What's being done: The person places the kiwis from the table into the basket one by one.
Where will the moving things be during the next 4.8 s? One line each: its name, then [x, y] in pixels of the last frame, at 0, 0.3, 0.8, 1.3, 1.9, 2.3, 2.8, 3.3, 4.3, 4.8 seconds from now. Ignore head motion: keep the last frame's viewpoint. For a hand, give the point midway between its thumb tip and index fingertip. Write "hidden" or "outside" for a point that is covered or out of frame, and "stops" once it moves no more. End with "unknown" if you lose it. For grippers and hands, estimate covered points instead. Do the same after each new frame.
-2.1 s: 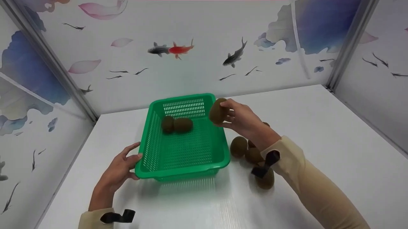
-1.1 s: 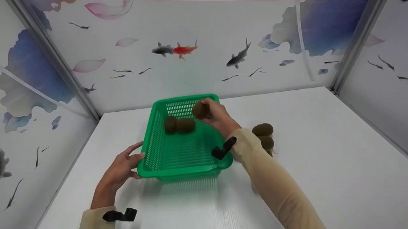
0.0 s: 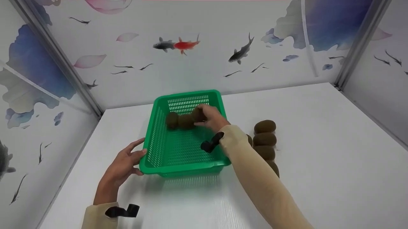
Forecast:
right hand: [202, 108] [203, 111] [207, 111] [209, 110] [210, 108] [217, 109] [236, 105] [256, 103] [272, 107] [276, 113]

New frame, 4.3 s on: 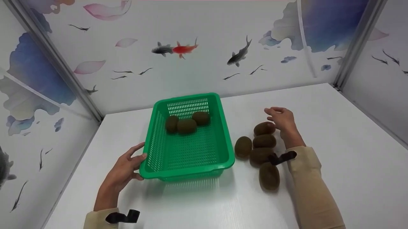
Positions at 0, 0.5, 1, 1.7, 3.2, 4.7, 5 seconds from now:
brown kiwi: [265, 128] [265, 128] [264, 129] [263, 129] [260, 117] [228, 110] [222, 108]
right hand: [271, 109] [275, 114] [270, 124] [264, 127] [264, 111] [232, 106] [225, 103]

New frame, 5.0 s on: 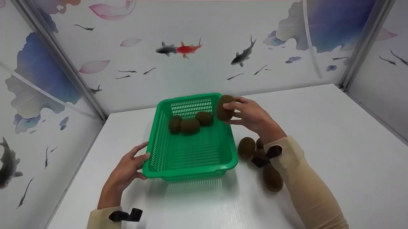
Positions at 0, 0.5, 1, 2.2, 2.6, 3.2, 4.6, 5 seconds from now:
brown kiwi: [226, 108] [211, 104] [197, 110] [182, 130] [182, 132] [175, 140] stops
right hand: [229, 103] [214, 100] [200, 103] [184, 124] [184, 127] [187, 132] [197, 119] [212, 123]

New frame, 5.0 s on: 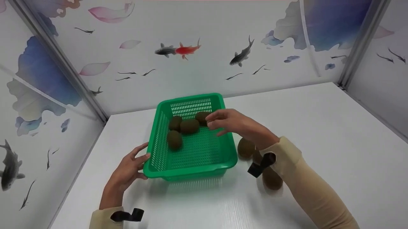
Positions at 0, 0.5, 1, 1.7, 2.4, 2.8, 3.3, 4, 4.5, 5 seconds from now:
brown kiwi: [268, 141] [268, 141] [268, 141] [268, 141] [268, 141] [268, 141] [267, 142] [266, 140] [266, 133] [265, 129]
right hand: [211, 123] [232, 124] [253, 118] [271, 116] [274, 127] [272, 133] [270, 139] [269, 137] [269, 130] [267, 126]

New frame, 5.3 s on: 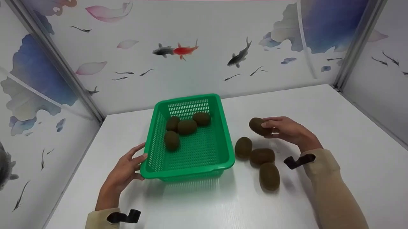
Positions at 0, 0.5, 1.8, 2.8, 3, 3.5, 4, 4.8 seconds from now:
brown kiwi: [260, 127] [256, 123] [232, 122] [205, 111] [200, 112] [191, 115] [192, 124] [190, 131]
right hand: [263, 124] [259, 122] [234, 120] [208, 109] [204, 107] [194, 110] [193, 117] [192, 133]

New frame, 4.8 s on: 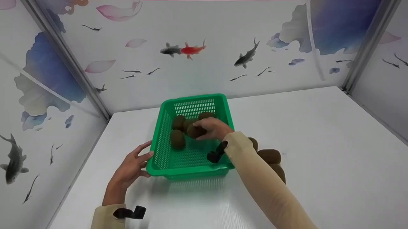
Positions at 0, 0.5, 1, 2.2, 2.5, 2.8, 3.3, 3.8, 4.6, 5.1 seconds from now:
right hand: [198, 132] [200, 135] [200, 129] [226, 124] [235, 127] [241, 128] [248, 126] [253, 129] [251, 139] [250, 142]

